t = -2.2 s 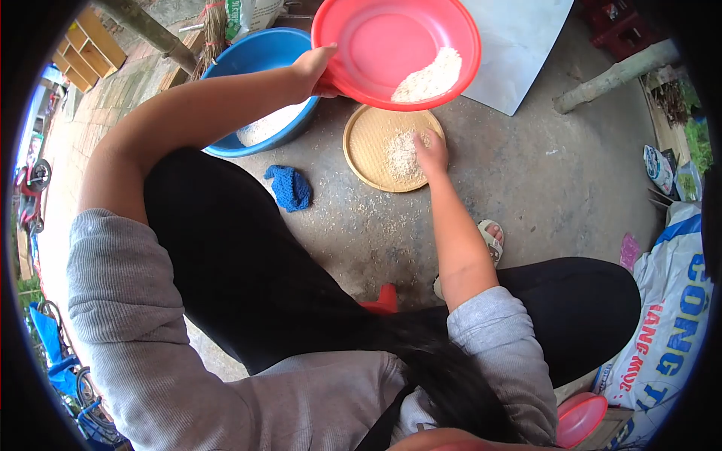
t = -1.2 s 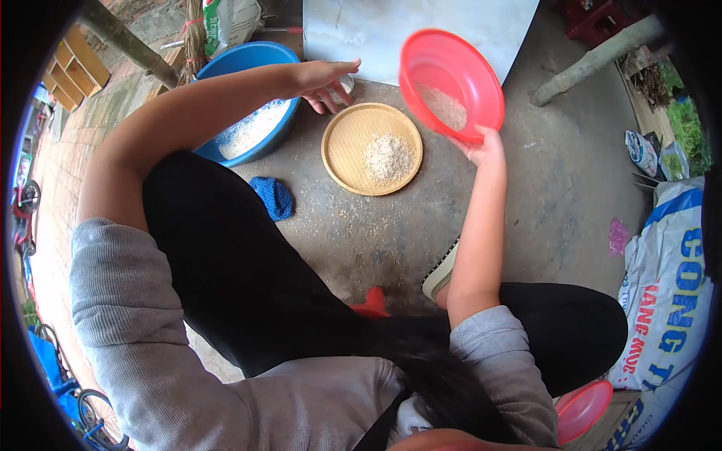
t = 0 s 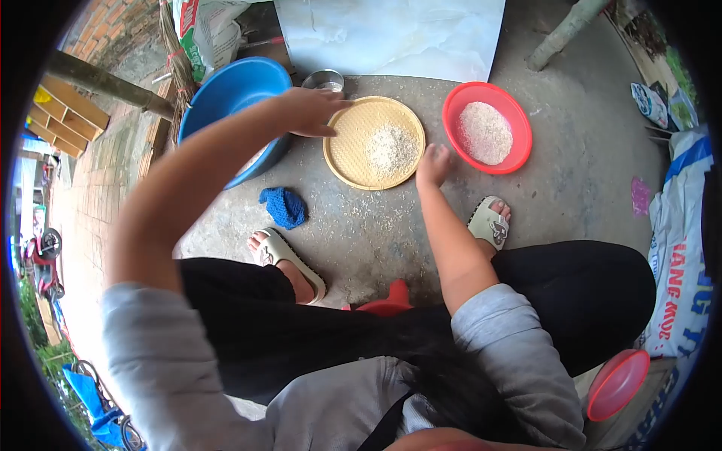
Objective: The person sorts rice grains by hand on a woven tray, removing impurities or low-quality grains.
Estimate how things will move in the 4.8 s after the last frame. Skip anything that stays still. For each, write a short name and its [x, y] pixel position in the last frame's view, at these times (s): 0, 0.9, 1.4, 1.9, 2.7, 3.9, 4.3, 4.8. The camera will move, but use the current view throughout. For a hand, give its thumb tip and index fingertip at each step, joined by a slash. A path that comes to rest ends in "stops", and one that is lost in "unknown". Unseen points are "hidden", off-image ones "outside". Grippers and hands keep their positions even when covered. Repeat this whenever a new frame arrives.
round woven tray with rice: [375, 142] [375, 142] [375, 142] [372, 142] [362, 33] [365, 48] [388, 34] [354, 41]
left hand: [335, 134]/[353, 102] [375, 126]/[371, 108] [386, 136]/[383, 117] [328, 135]/[316, 123] [266, 7]/[269, 6] [261, 14]/[271, 10] outside [290, 18]/[302, 28]
right hand: [436, 144]/[445, 144] [411, 149]/[418, 134] [411, 149]/[418, 135] [414, 139]/[424, 132] [444, 4]/[449, 32] [438, 13]/[436, 29] [467, 9]/[460, 23] outside/[436, 27]

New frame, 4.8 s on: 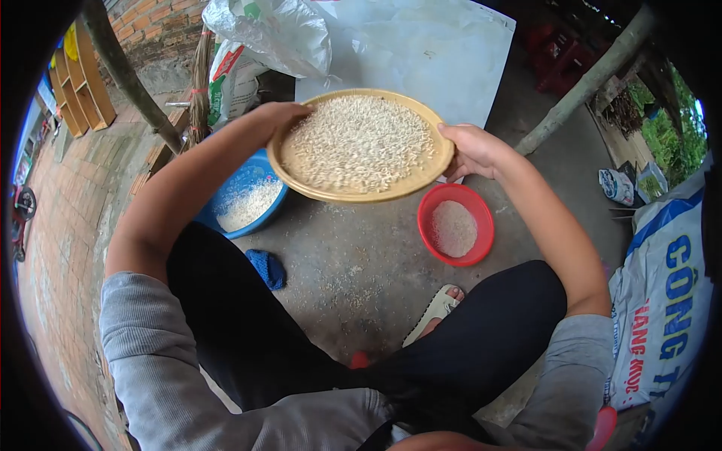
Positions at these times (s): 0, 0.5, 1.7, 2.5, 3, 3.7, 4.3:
round woven tray with rice: [361, 144] [382, 143] [366, 140] [353, 137] [362, 135] [343, 152] [375, 159]
left hand: [316, 111]/[323, 122] [317, 104]/[322, 109] [309, 96]/[313, 104] [298, 94]/[303, 98] [302, 102]/[302, 112] [298, 113]/[301, 124] [316, 110]/[319, 123]
right hand: [438, 129]/[428, 148] [444, 117]/[434, 134] [437, 124]/[430, 143] [425, 124]/[426, 140] [431, 117]/[430, 128] [413, 136]/[416, 153] [438, 143]/[440, 162]

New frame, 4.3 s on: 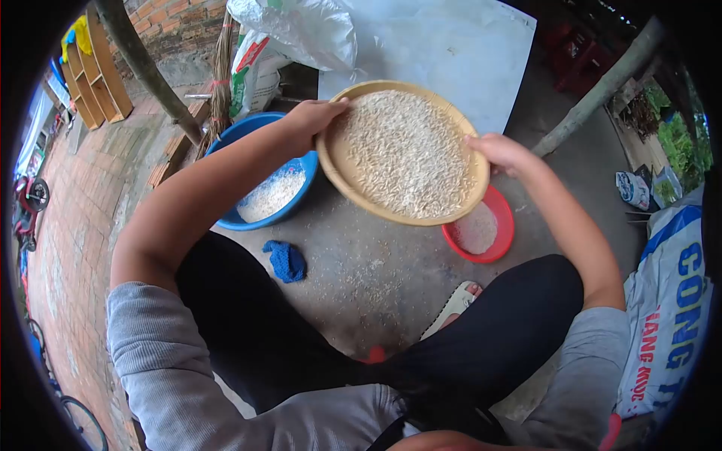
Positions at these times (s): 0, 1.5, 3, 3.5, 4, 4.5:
round woven tray with rice: [403, 152] [422, 157] [395, 139] [415, 145] [397, 145] [380, 134]
left hand: [345, 102]/[348, 115] [361, 117]/[362, 110] [335, 98]/[329, 102] [350, 104]/[344, 103] [336, 106]/[335, 106] [326, 96]/[328, 96]
right hand: [464, 138]/[466, 157] [478, 140]/[474, 154] [461, 126]/[457, 142] [470, 127]/[467, 144] [467, 133]/[468, 151] [453, 127]/[452, 144]

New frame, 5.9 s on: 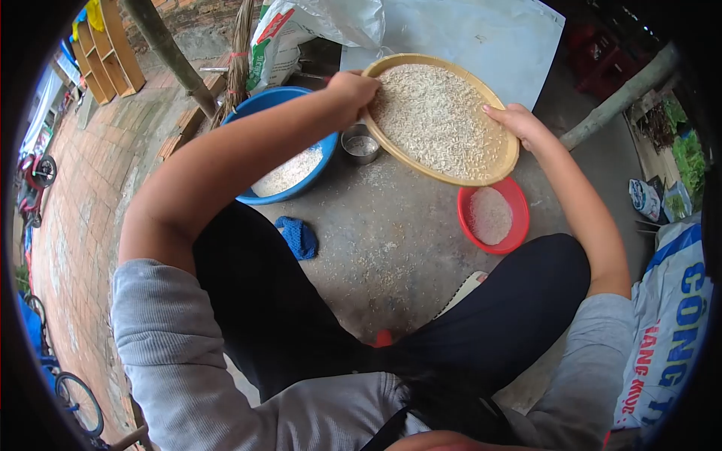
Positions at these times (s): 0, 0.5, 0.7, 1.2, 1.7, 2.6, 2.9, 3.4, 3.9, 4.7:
round woven tray with rice: [439, 120] [419, 115] [435, 115] [448, 114] [404, 121] [408, 131] [396, 130] [405, 132] [430, 131] [431, 133]
left hand: [375, 81]/[373, 84] [359, 80]/[361, 82] [375, 79]/[373, 76] [389, 73]/[386, 81] [357, 72]/[357, 76] [350, 85]/[343, 91] [347, 83]/[346, 96] [351, 86]/[346, 94] [368, 88]/[364, 94] [370, 89]/[365, 87]
right hand: [482, 109]/[485, 118] [477, 114]/[479, 120] [484, 111]/[489, 112] [499, 98]/[494, 110] [475, 121]/[473, 136] [480, 128]/[475, 138] [477, 133]/[471, 143] [478, 133]/[470, 141] [499, 123]/[491, 132] [499, 130]/[490, 137]

